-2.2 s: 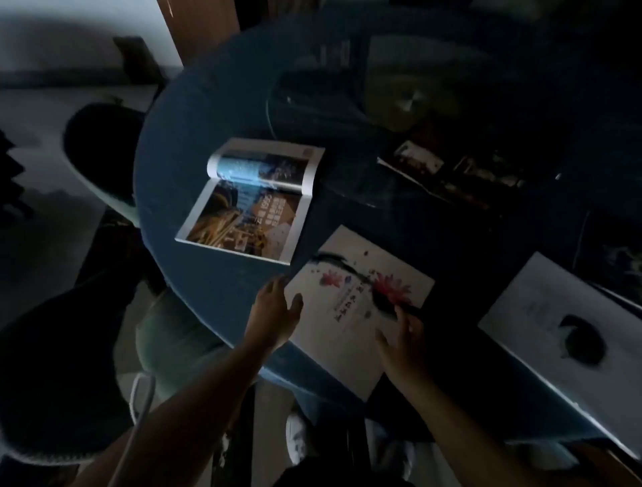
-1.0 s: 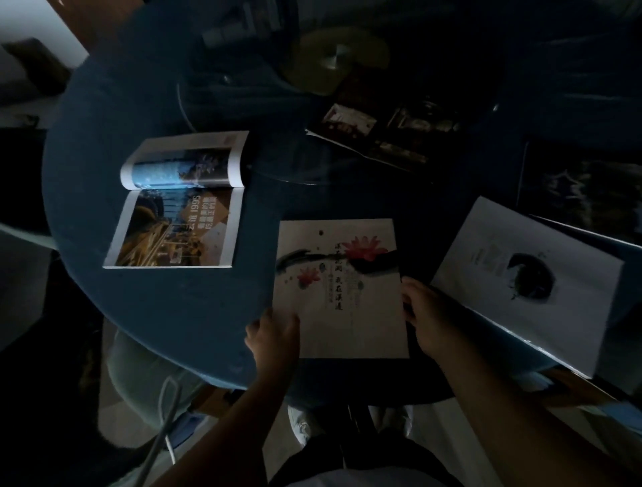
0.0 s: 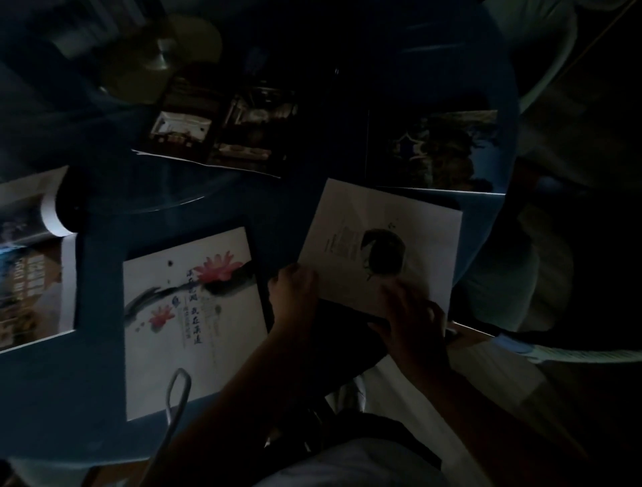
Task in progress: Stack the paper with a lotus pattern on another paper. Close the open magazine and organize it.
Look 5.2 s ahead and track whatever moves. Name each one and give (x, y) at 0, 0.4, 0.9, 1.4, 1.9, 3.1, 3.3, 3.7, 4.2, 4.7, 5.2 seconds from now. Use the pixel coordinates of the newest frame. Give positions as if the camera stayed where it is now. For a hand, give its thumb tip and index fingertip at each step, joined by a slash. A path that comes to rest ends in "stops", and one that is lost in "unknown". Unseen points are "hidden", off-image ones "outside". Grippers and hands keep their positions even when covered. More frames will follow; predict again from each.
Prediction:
white lotus-pattern booklet: (383, 253) (384, 239) (346, 201) (187, 298) (175, 325) (101, 316) stops
Tourism Culture magazine: (34, 259) (34, 259) (34, 259) (34, 259) (34, 259) (31, 273) (28, 278) outside (51, 288) (63, 291) (184, 304)
left hand: (310, 272)/(303, 271) (296, 252)/(310, 255) (234, 244)/(249, 238) (126, 318)/(129, 314) (119, 337)/(120, 343) (5, 349)/(9, 343) outside/(12, 340) outside (31, 302)/(23, 283) outside (99, 322)/(102, 320)
right hand: (374, 323)/(385, 288) (390, 312)/(388, 281) (402, 219)/(400, 208) (258, 272)/(250, 259) (246, 309)/(250, 296) (60, 252)/(60, 230) (56, 265)/(49, 252) (27, 323)/(58, 295) (70, 280)/(87, 298) (79, 289)/(78, 279) (205, 332)/(214, 311)

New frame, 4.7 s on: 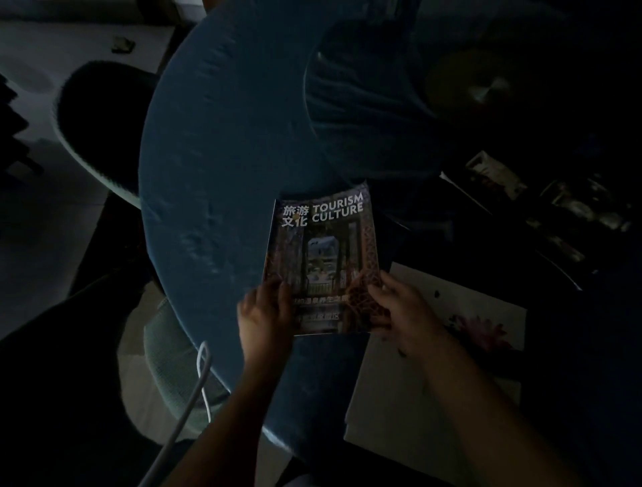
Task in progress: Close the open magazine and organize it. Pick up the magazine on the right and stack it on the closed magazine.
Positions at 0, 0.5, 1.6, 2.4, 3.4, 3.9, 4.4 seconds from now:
Tourism Culture magazine: (321, 261) (438, 361) (379, 286) stops
Tourism Culture magazine: outside outside outside outside outside (608, 325) (453, 375)
left hand: (287, 289)/(282, 288) (385, 340)/(386, 338) outside outside outside (557, 310)/(559, 318) (393, 340)/(392, 351)
right hand: (373, 290)/(366, 274) (501, 437)/(496, 409) outside outside outside outside (503, 385)/(498, 386)

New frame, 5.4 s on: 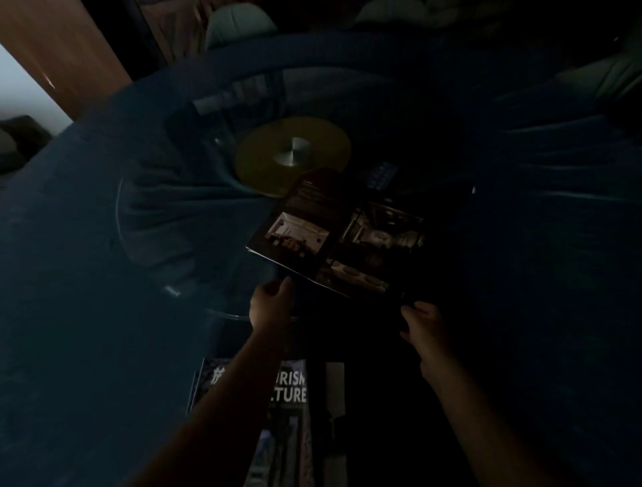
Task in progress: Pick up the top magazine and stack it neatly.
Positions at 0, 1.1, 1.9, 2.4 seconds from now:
dark navy brochure: (336, 241) (340, 267) (230, 478) (241, 473)
left hand: (286, 280)/(287, 287) (275, 322)/(284, 291) outside outside
right hand: (400, 305)/(410, 302) (408, 288)/(368, 291) outside/(274, 473) outside/(304, 454)

